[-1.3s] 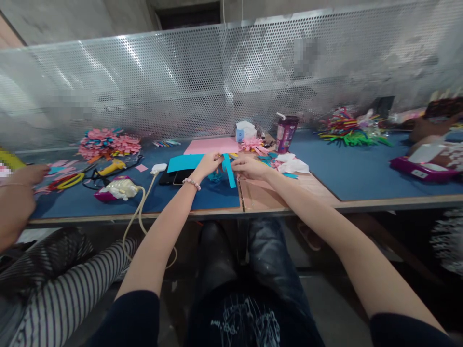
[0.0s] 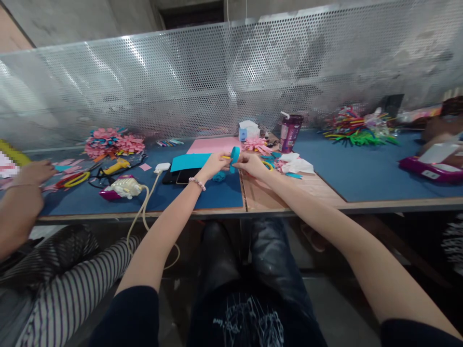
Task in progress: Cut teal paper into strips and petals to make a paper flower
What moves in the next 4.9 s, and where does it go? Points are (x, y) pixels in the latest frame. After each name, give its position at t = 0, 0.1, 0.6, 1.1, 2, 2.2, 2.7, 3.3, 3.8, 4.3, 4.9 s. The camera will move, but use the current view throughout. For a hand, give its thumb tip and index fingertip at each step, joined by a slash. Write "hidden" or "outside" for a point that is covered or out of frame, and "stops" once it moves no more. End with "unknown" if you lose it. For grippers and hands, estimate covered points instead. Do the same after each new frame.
teal paper strip: (235, 155) (235, 156) (236, 155) (230, 152) (231, 164) (231, 165) (231, 165) (232, 166) (235, 164) (241, 156) (243, 154)
left hand: (234, 160)/(236, 157) (234, 160)/(236, 157) (236, 168)/(239, 155) (231, 163)/(232, 152) (235, 156)/(237, 156) (236, 156)/(237, 155) (236, 157)/(237, 157) (237, 157)/(238, 156) (240, 162)/(240, 163) (241, 168)/(238, 166) (237, 164)/(234, 163)
right hand: (232, 166)/(237, 165) (232, 166)/(237, 165) (234, 165)/(239, 165) (233, 168)/(231, 162) (237, 154)/(236, 154) (237, 154)/(236, 154) (236, 154)/(237, 155) (237, 154)/(237, 156) (240, 151)/(239, 153) (246, 144)/(245, 146) (250, 143)/(250, 147)

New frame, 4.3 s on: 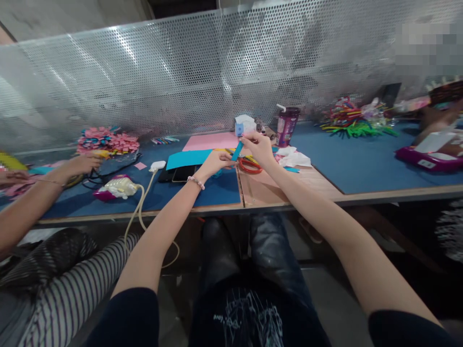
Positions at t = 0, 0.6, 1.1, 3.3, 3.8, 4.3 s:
teal paper strip: (237, 151) (239, 149) (239, 148) (220, 135) (211, 140) (215, 140)
red and yellow scissors: (248, 164) (248, 164) (248, 164) hidden (240, 148) (236, 153)
left hand: (237, 163)/(234, 162) (234, 160)/(231, 158) (234, 156)/(230, 152) (219, 143)/(225, 145) (209, 144)/(212, 148) (212, 145)/(215, 149)

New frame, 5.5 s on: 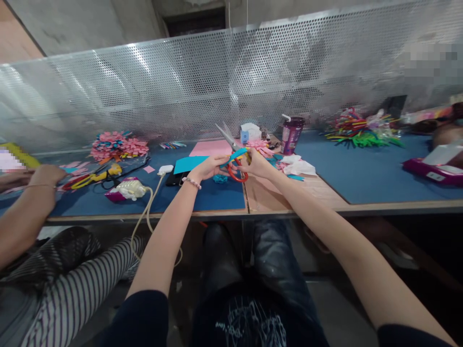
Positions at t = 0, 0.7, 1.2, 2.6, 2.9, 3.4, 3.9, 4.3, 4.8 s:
teal paper strip: (237, 154) (212, 146) (213, 146) (218, 146) stops
red and yellow scissors: (236, 154) (247, 153) (248, 153) (248, 153) (248, 152) (248, 153) (248, 154) (248, 152) (250, 149)
left hand: (229, 158)/(231, 163) (211, 149)/(215, 153) (211, 148)/(215, 152) (215, 151)/(219, 155) (218, 152)/(221, 158) stops
right hand: (238, 168)/(244, 153) (248, 163)/(255, 153) (250, 162)/(255, 152) (249, 162)/(257, 152) (249, 161)/(256, 153) (248, 161)/(256, 152) (249, 160)/(257, 152) (248, 160)/(257, 151) (253, 156)/(259, 152)

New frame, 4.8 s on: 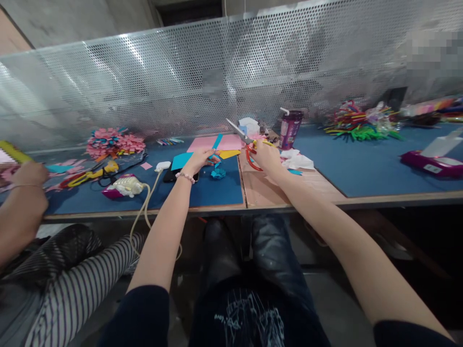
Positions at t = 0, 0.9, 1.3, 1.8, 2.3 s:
teal paper strip: (217, 143) (224, 143) (225, 143) (233, 163) (232, 175)
red and yellow scissors: (248, 144) (246, 161) (249, 166) stops
left hand: (215, 149)/(219, 154) (223, 152)/(224, 154) (224, 153)/(225, 157) (214, 160)/(209, 157) (205, 160)/(206, 162)
right hand: (251, 151)/(258, 147) (246, 162)/(251, 160) (224, 145)/(227, 149) (229, 159)/(238, 159) (226, 155)/(235, 164)

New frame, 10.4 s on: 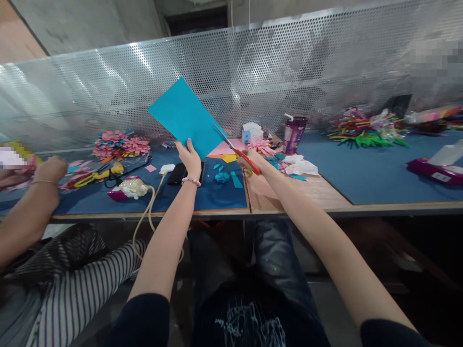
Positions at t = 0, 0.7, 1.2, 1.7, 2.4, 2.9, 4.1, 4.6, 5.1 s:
teal paper sheet: (186, 119) (186, 119) (187, 118) (185, 118) (188, 119) (187, 119) (194, 119) (195, 121) (198, 121)
right hand: (240, 163)/(242, 162) (238, 163)/(241, 162) (240, 162)/(242, 162) (241, 161)/(242, 162) (239, 161)/(242, 162) (234, 161)/(240, 162) (229, 158)/(238, 159) stops

